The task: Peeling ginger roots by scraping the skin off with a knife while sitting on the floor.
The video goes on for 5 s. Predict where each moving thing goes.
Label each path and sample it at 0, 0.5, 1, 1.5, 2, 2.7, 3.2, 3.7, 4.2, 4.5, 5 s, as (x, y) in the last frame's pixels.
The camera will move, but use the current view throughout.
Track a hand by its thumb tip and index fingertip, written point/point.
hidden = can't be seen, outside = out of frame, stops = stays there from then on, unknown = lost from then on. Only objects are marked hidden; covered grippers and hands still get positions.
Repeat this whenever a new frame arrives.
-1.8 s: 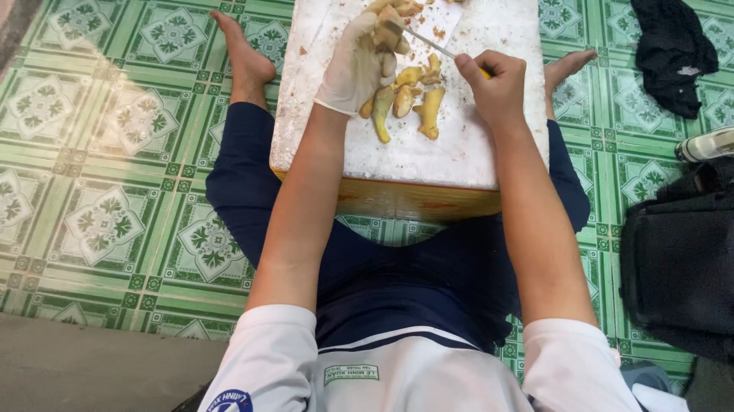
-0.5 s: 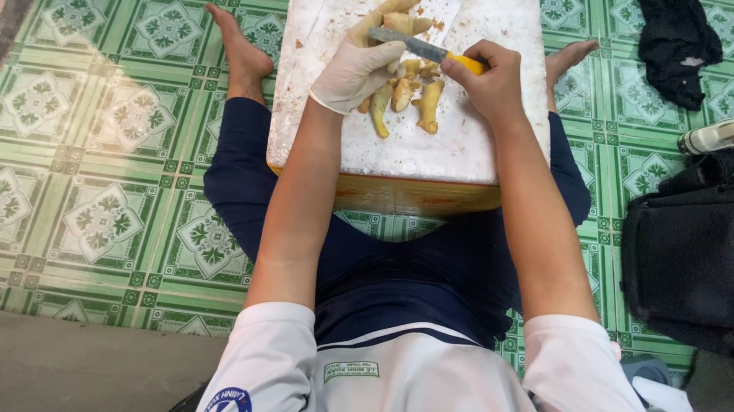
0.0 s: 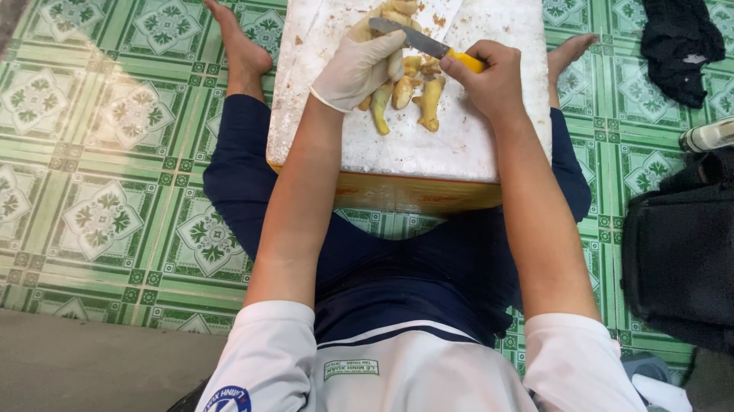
yellow-handled knife: (436, 49) (447, 36) (445, 40) (441, 44) (438, 44) (438, 44) (436, 47) (437, 48) (436, 48) (435, 47) (439, 41)
left hand: (396, 36)/(402, 24) (392, 32)/(396, 8) (396, 36)/(388, 3) (403, 44)/(402, 12) (398, 31)/outside (395, 30)/(396, 8) (396, 34)/outside (396, 35)/(400, 0) (393, 34)/(398, 12) stops
right hand: (443, 63)/(461, 67) (459, 46)/(467, 68) (457, 49)/(465, 72) (453, 50)/(466, 78) (450, 52)/(468, 81) (450, 51)/(465, 78) (449, 54)/(460, 78) (449, 54)/(456, 76) (448, 56)/(459, 80) (448, 54)/(460, 80) (451, 50)/(456, 72)

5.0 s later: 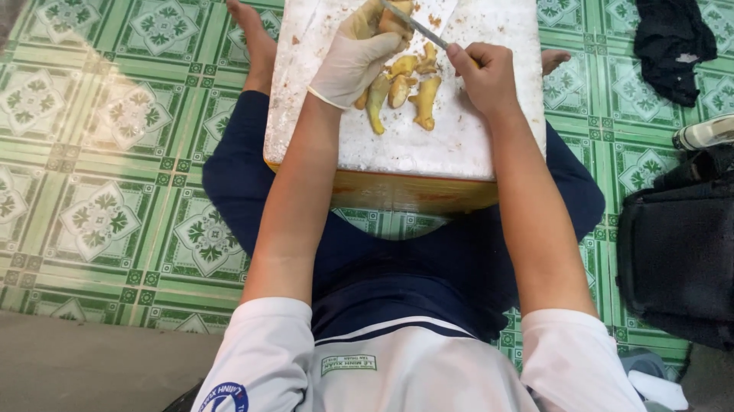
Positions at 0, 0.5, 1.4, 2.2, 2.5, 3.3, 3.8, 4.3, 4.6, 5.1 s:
knobby ginger root piece: (395, 19) (394, 25) (384, 31) (383, 27) (381, 27) (383, 27) (385, 24) (380, 26) (383, 25) (387, 24)

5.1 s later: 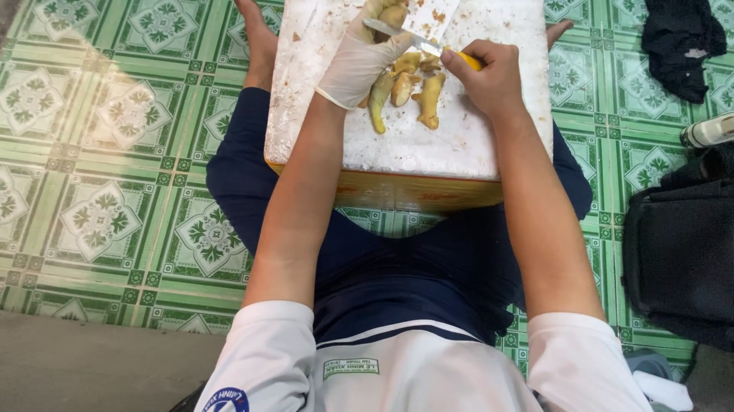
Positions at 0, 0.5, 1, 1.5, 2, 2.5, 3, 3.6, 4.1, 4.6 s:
yellow-handled knife: (434, 48) (433, 47) (433, 47) (434, 47) (436, 49) (436, 55) (438, 54) (438, 54) (444, 46) (451, 39)
left hand: (408, 41)/outside (408, 40)/(401, 18) (407, 41)/(398, 19) (407, 43)/(398, 20) (407, 45)/(401, 21) (410, 45)/(403, 34) (409, 46)/(410, 17) (411, 43)/(412, 14) (413, 34)/(411, 16) (416, 29)/outside
right hand: (444, 57)/(455, 63) (444, 56)/(455, 59) (443, 58)/(459, 59) (443, 58)/(459, 57) (443, 63)/(458, 58) (445, 65)/(458, 65) (446, 67)/(457, 67) (446, 64)/(457, 69) (457, 63)/(469, 64) (459, 53)/(469, 50)

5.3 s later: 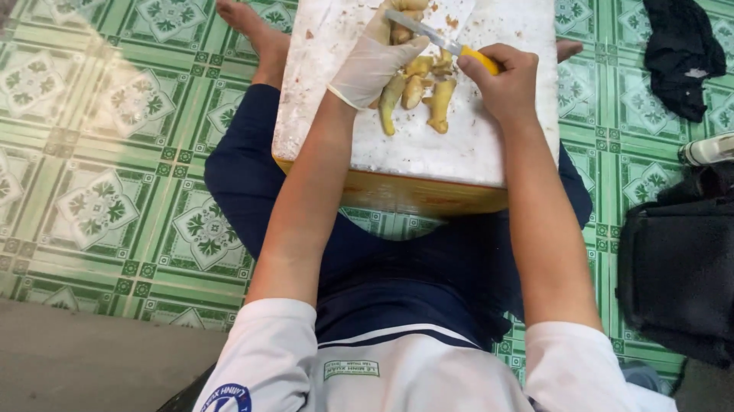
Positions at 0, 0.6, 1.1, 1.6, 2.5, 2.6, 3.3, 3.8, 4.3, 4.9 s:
yellow-handled knife: (451, 47) (475, 33) (471, 37) (453, 52) (452, 48) (452, 49) (449, 53) (448, 53) (451, 54) (452, 59)
left hand: (420, 44)/(418, 12) (418, 42)/(424, 5) (413, 27)/(411, 11) (425, 47)/outside (421, 38)/(417, 6) (421, 40)/(416, 5) (419, 44)/(423, 11) (421, 45)/(422, 15) (424, 44)/(426, 21) (423, 46)/(416, 31)
right hand: (464, 62)/(473, 59) (479, 47)/(490, 56) (476, 50)/(483, 65) (463, 65)/(473, 70) (461, 64)/(477, 64) (461, 64)/(477, 63) (456, 68)/(474, 64) (456, 68)/(472, 65) (460, 66)/(471, 71) (459, 68)/(466, 74)

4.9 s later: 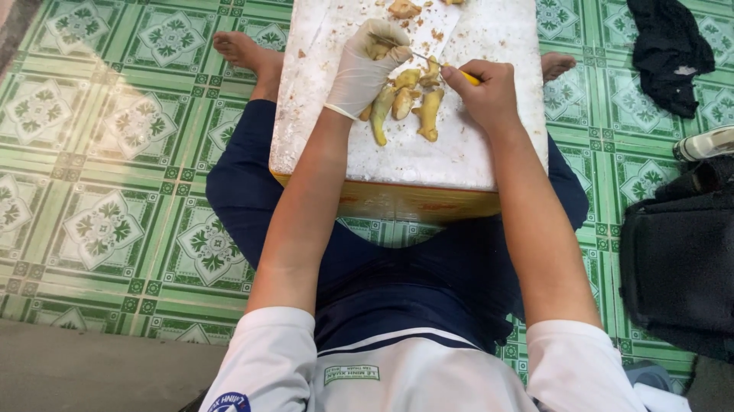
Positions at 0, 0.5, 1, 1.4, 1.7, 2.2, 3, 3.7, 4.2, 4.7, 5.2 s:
yellow-handled knife: (438, 64) (438, 59) (434, 62) (435, 58) (435, 57) (438, 61) (448, 45) (452, 40) (432, 58) (439, 49) (433, 51)
knobby ginger root piece: (387, 49) (387, 45) (386, 39) (386, 41) (387, 40) (384, 50) (383, 35) (395, 30) (396, 35) (395, 48) (391, 41)
left hand: (408, 53)/(400, 39) (411, 53)/(405, 37) (406, 53)/(405, 16) (406, 56)/(405, 26) (407, 48)/(407, 25) (407, 52)/(402, 41) (396, 46)/(384, 19) (393, 27)/(399, 7) (383, 45)/(399, 12) (386, 60)/(408, 19) (393, 54)/(395, 20)
right hand: (446, 72)/(453, 78) (446, 73)/(455, 76) (443, 73)/(454, 77) (443, 71)/(457, 72) (443, 70)/(460, 68) (446, 66)/(457, 76) (454, 59)/(468, 65) (457, 55)/(464, 62) (442, 69)/(452, 68) (447, 64)/(459, 65) (444, 63)/(454, 70)

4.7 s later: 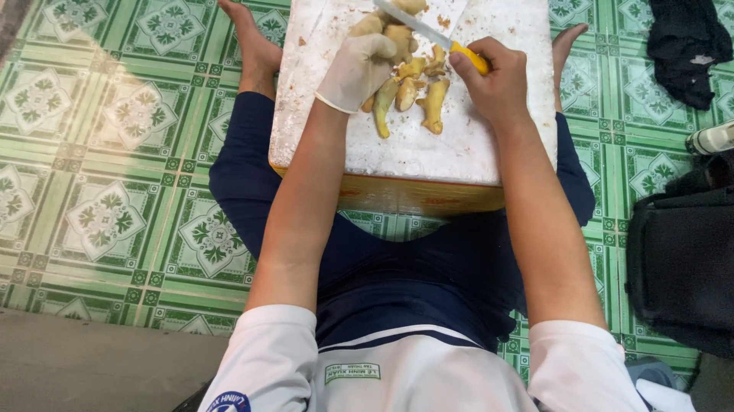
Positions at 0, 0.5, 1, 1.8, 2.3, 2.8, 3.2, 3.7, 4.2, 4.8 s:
yellow-handled knife: (443, 41) (437, 43) (434, 48) (449, 38) (436, 49) (441, 48) (434, 57) (434, 59) (432, 54) (427, 58)
knobby ginger root piece: (398, 40) (394, 33) (390, 28) (388, 31) (385, 32) (395, 31) (388, 17) (388, 22) stops
left hand: (388, 52)/(412, 10) (396, 47)/(398, 11) (404, 44)/(403, 9) (392, 52)/outside (394, 47)/(393, 5) (402, 48)/outside (365, 9)/outside (361, 8)/outside (355, 2)/(390, 4) (356, 0)/(386, 15)
right hand: (451, 57)/(463, 57) (448, 56)/(458, 62) (444, 64)/(457, 62) (456, 53)/(463, 60) (447, 60)/(455, 63) (452, 59)/(458, 72) (444, 66)/(450, 77) (445, 71)/(453, 72) (441, 66)/(456, 64) (439, 71)/(450, 69)

